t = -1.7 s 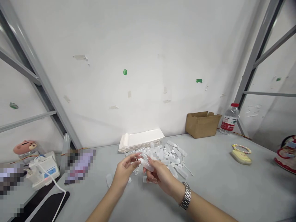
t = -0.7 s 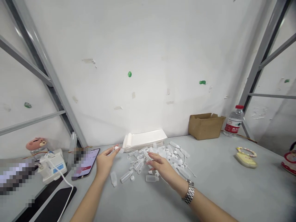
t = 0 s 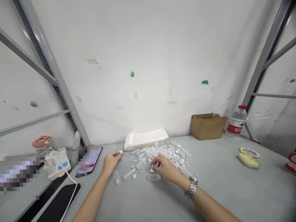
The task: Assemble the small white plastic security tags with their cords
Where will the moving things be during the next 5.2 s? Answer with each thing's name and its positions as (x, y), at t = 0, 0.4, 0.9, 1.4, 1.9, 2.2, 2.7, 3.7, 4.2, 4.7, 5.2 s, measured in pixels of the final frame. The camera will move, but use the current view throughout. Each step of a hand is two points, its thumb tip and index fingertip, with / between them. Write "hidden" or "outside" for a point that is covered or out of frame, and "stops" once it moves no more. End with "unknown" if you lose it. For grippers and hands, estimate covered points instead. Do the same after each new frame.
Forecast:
small translucent plastic bottle: (154, 177) (150, 176) (146, 155) (141, 157) (125, 151) (125, 153) (134, 154) (140, 156) (145, 157) stops
thin white plastic cord with loops: hidden hidden hidden hidden hidden (146, 149) (161, 147) (150, 154) stops
left hand: (124, 152)/(122, 152) (125, 148)/(123, 143) (146, 161)/(148, 157) (139, 153)/(143, 151) (126, 146)/(129, 146) (127, 147)/(130, 147) (141, 153)/(142, 151) (144, 157)/(143, 152) (150, 163)/(148, 158) (146, 159)/(144, 149) (148, 161)/(146, 150)
right hand: (154, 167)/(151, 166) (153, 179)/(152, 175) (150, 160)/(152, 161) (150, 161)/(147, 160) (142, 167)/(142, 170) (146, 149)/(147, 150) (162, 141)/(162, 141) (152, 155)/(152, 153) stops

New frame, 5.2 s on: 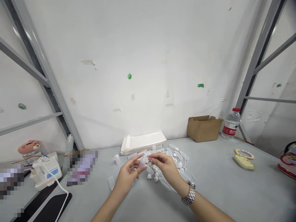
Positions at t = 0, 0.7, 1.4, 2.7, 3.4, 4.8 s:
thin white plastic cord with loops: (148, 158) (148, 160) (145, 164) (145, 161) (146, 161) (147, 163)
right hand: (150, 159)/(149, 158) (148, 161)/(150, 159) (149, 164)/(146, 166) (150, 165)/(145, 161) (150, 163)/(145, 162) (146, 167)/(145, 166)

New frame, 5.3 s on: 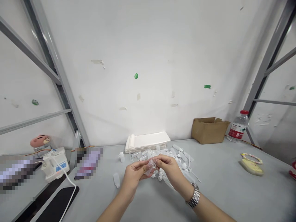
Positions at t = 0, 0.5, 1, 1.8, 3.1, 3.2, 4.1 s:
left hand: (151, 163)/(152, 161) (153, 166)/(150, 157) (151, 165)/(151, 154) (149, 161)/(150, 155) stops

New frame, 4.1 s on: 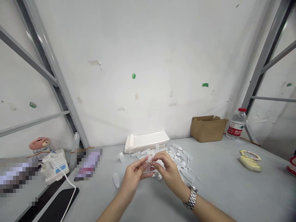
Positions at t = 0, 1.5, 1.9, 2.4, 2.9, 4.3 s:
left hand: (148, 162)/(149, 156) (150, 163)/(148, 155) (147, 161)/(148, 156) (148, 162)/(148, 156) (149, 164)/(149, 158) (147, 161)/(145, 151)
right hand: (154, 162)/(153, 161) (152, 161)/(150, 163) (152, 159)/(147, 158) (154, 159)/(152, 160) (154, 160)/(152, 162) (154, 158)/(151, 155)

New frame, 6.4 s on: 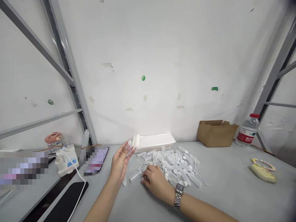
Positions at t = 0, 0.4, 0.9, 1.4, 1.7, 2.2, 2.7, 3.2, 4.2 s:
small translucent plastic bottle: (129, 147) (137, 150) (144, 155) (153, 164) (153, 167) (154, 170) (157, 166) (162, 173) (154, 167)
thin white plastic cord with loops: hidden hidden hidden (157, 166) (160, 169) (169, 164) hidden hidden (164, 177)
small white plastic cap: (143, 181) (147, 183) (157, 162) (160, 157) (160, 159) (160, 166) (160, 160) (164, 165) (160, 162)
left hand: (129, 146)/(128, 141) (136, 150)/(137, 145) (144, 154)/(144, 150) (154, 161)/(154, 155) (155, 162)/(152, 155) (156, 166)/(152, 157) (159, 170)/(155, 160) (161, 168)/(162, 167) (157, 165)/(156, 161)
right hand: (143, 181)/(143, 178) (148, 185)/(147, 184) (157, 164)/(156, 163) (160, 158)/(158, 156) (159, 160)/(157, 159) (160, 165)/(159, 166) (160, 158)/(160, 163) (159, 158)/(163, 163) (160, 162)/(160, 163)

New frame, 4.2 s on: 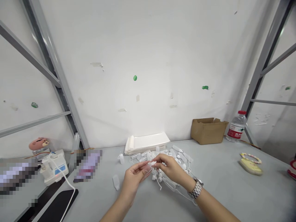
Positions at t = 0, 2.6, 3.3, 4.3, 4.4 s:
small translucent plastic bottle: (148, 168) (149, 158) (146, 167) (140, 176) (139, 177)
small white plastic cap: (153, 163) (158, 155) (151, 164) (148, 171) (147, 172)
left hand: (150, 166)/(149, 162) (146, 161)/(145, 148) (145, 175)/(147, 163) unknown
right hand: (153, 163)/(153, 164) (156, 154)/(158, 156) (150, 164)/(152, 167) (147, 170)/(148, 174) (147, 171)/(148, 174)

